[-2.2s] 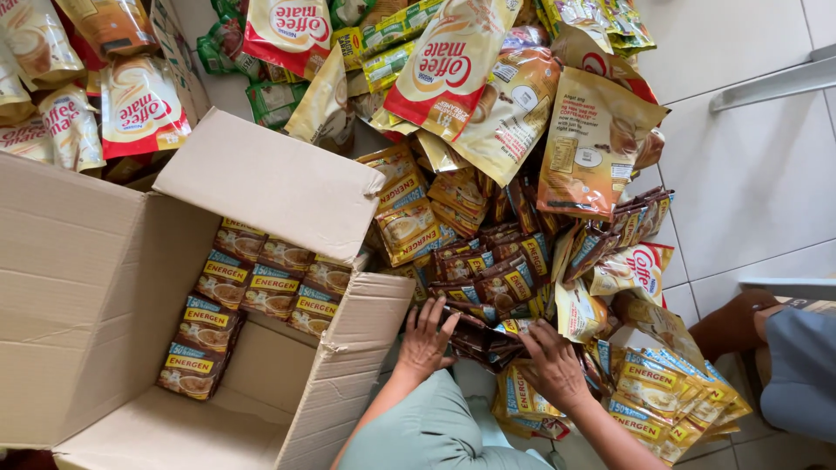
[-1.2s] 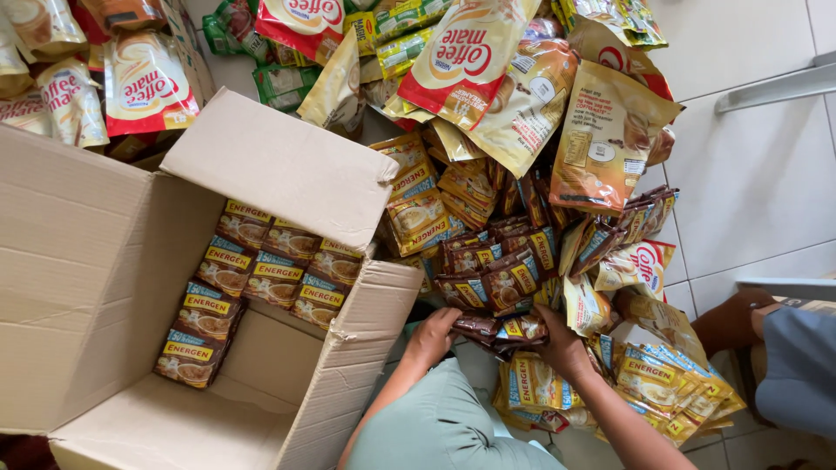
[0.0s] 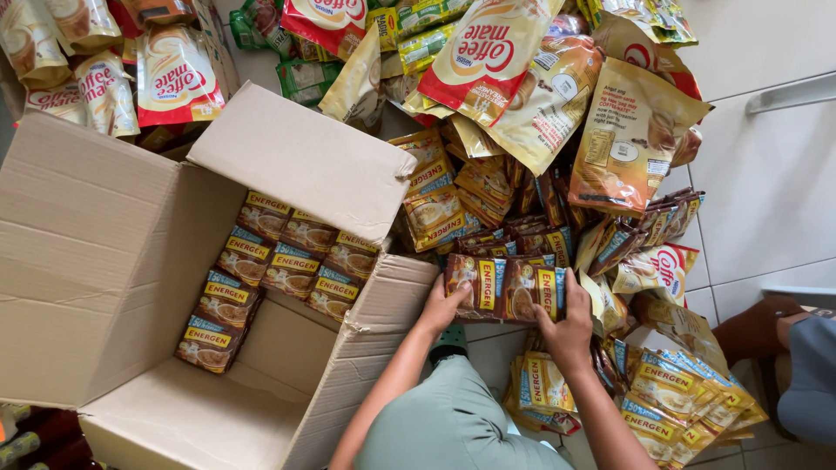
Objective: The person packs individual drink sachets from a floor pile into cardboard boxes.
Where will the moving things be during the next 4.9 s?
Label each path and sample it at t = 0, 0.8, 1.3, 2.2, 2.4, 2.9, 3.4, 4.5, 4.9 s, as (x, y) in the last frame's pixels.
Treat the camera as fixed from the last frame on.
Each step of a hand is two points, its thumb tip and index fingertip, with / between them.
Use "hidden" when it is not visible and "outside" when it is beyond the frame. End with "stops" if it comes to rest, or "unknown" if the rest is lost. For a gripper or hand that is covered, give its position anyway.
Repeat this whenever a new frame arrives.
stack of brown Energen sachets: (506, 290) (506, 291) (510, 297) (287, 330) (243, 339) (232, 355) (254, 346) (276, 331) (281, 328)
left hand: (467, 284)/(464, 271) (462, 284)/(461, 278) (467, 299)/(468, 275) (229, 396)/(234, 340) (183, 407)/(209, 366) (208, 398)/(232, 382) (241, 388)/(250, 379) (299, 353)/(299, 346) (295, 356)/(297, 349)
right hand: (536, 309)/(572, 270) (550, 284)/(558, 276) (575, 285)/(561, 277) (344, 262)/(332, 254) (267, 268)/(278, 272) (228, 314)/(253, 310) (261, 308)/(282, 292) (283, 318)/(270, 290) (315, 346)/(310, 338)

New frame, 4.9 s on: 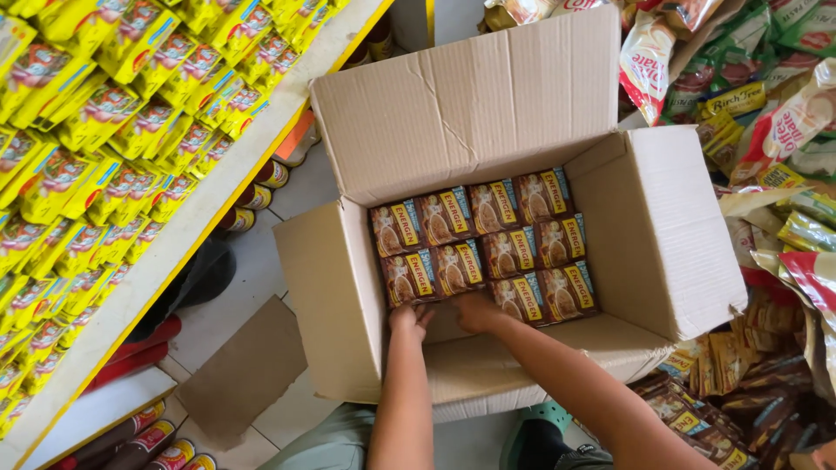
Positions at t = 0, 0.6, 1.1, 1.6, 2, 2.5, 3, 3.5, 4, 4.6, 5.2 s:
stack of brown Energen sachets: (630, 426) (630, 426) (630, 426) (634, 418) (618, 417) (662, 440) (714, 409) (496, 306) (445, 315) stops
left hand: (407, 299)/(408, 294) (418, 268)/(427, 262) (655, 356)/(655, 336) (580, 397)/(571, 357) (571, 389)/(566, 363) (615, 420)/(616, 401) (641, 378)/(639, 352) (439, 292)/(428, 264) (404, 302)/(393, 278) (396, 318)/(397, 311) (397, 301)/(392, 301)
right hand: (460, 318)/(455, 306) (503, 301)/(499, 292) (769, 443)/(755, 410) (673, 457)/(716, 453) (670, 447)/(702, 445) outside (776, 461)/(809, 448) (552, 303)/(561, 289) (481, 305)/(489, 303) (481, 307)/(490, 309) (486, 293)/(491, 291)

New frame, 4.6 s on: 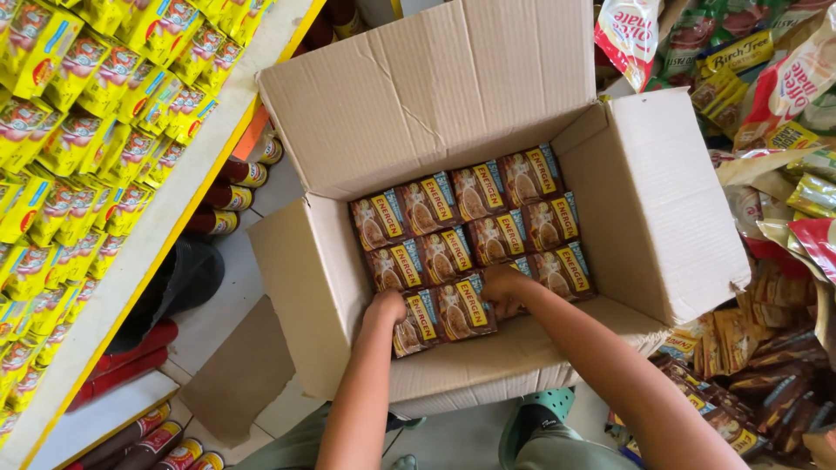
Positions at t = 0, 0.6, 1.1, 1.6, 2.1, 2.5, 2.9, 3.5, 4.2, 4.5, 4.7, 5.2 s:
stack of brown Energen sachets: (699, 405) (699, 405) (699, 405) (699, 405) (699, 405) (699, 405) (699, 405) (678, 393) (658, 393) (639, 390) (640, 395) (633, 400)
left hand: (396, 311)/(397, 303) (393, 296)/(389, 296) (416, 334)/(416, 327) (417, 328)/(415, 322) (423, 303)/(407, 294) (455, 305)/(443, 301) (648, 374)/(644, 355) (632, 387)/(621, 347) (623, 380)/(610, 363) (585, 369)/(578, 360) (584, 382)/(581, 387) (570, 393)/(569, 398)
right hand: (480, 299)/(490, 301) (483, 286)/(488, 283) (480, 323)/(467, 299) (473, 318)/(473, 307) (467, 315)/(457, 290) (525, 309)/(509, 285) (694, 394)/(700, 379) (707, 416)/(747, 423) (701, 413)/(723, 412) (695, 403)/(719, 398) (697, 400)/(716, 395) (694, 399)/(711, 398)

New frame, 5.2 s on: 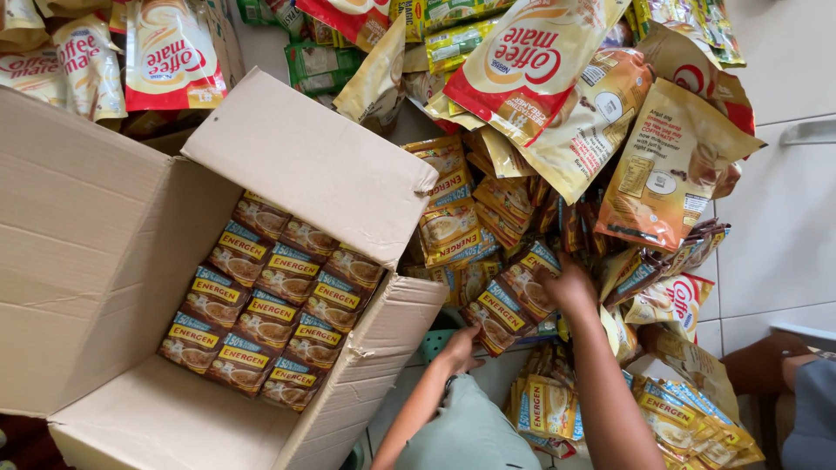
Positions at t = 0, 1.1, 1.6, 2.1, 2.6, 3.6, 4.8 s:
stack of brown Energen sachets: (515, 296) (527, 336) (252, 321) (261, 243) (248, 232) (220, 249) (203, 245)
left hand: (477, 323)/(485, 324) (461, 343)/(464, 321) (211, 362)/(229, 329) (239, 276)/(247, 277) (226, 266)/(233, 261) (219, 283)/(206, 261) (308, 303)/(303, 269)
right hand: (535, 270)/(556, 252) (594, 336)/(614, 312) (283, 281)/(301, 240) (269, 205)/(287, 187) (267, 190)/(265, 167) (271, 249)/(235, 217) (377, 343)/(369, 316)

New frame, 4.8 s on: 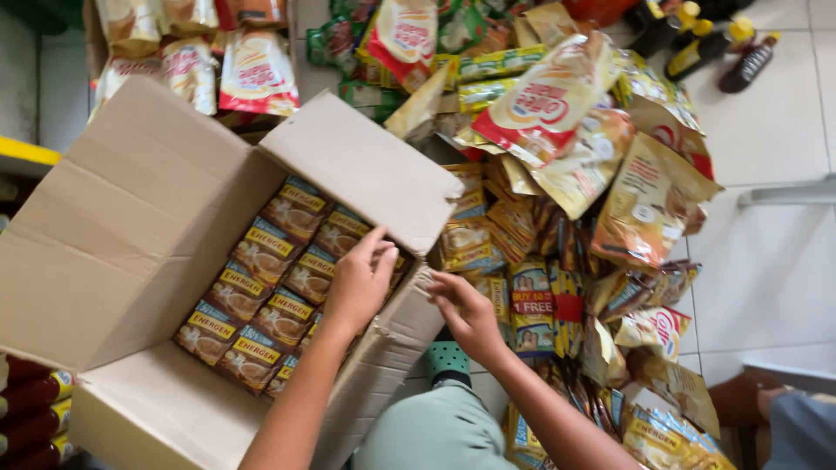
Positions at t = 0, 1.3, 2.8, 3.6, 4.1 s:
long strip of brown Energen sachets: (630, 291) (634, 302) (663, 346) (279, 308) (300, 412)
left hand: (393, 250)/(385, 228) (604, 325)/(596, 295) (447, 429)/(393, 328) outside/(131, 446) outside/(158, 416)
right hand: (438, 299)/(433, 275) (639, 314)/(647, 300) unknown

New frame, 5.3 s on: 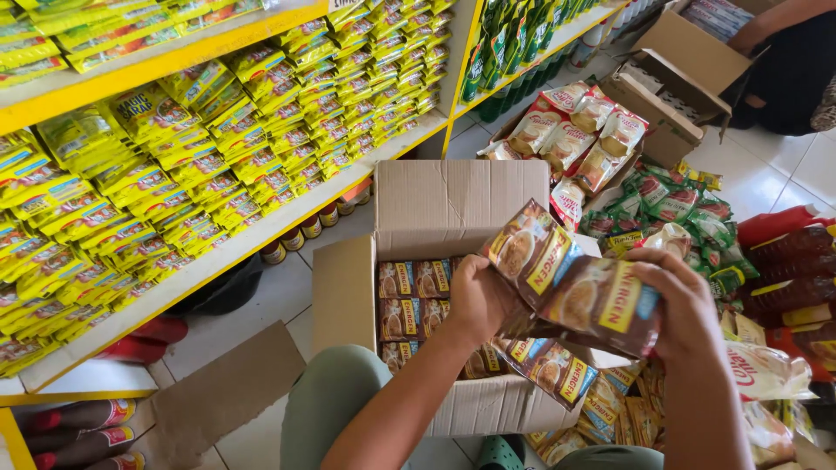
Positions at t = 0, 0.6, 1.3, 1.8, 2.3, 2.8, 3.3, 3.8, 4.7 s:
long strip of brown Energen sachets: (562, 294) (492, 255) (405, 263) (457, 260) (532, 271) (524, 271) (441, 254) (476, 286) (511, 281)
left hand: (487, 257)/(523, 236) (461, 218)/(474, 210) (353, 211)/(358, 191) (365, 204)/(360, 181) (490, 263)/(495, 249) (523, 273)/(503, 248) (428, 223)/(419, 203) (424, 234)/(404, 215) (487, 266)/(504, 263)
right hand: (644, 265)/(634, 254) (541, 316)/(527, 277) (477, 340)/(471, 326) (559, 319)/(553, 311) (589, 252)/(586, 239) (555, 247)/(559, 220) (495, 330)/(488, 295) (568, 312)/(547, 286) (496, 321)/(532, 258)

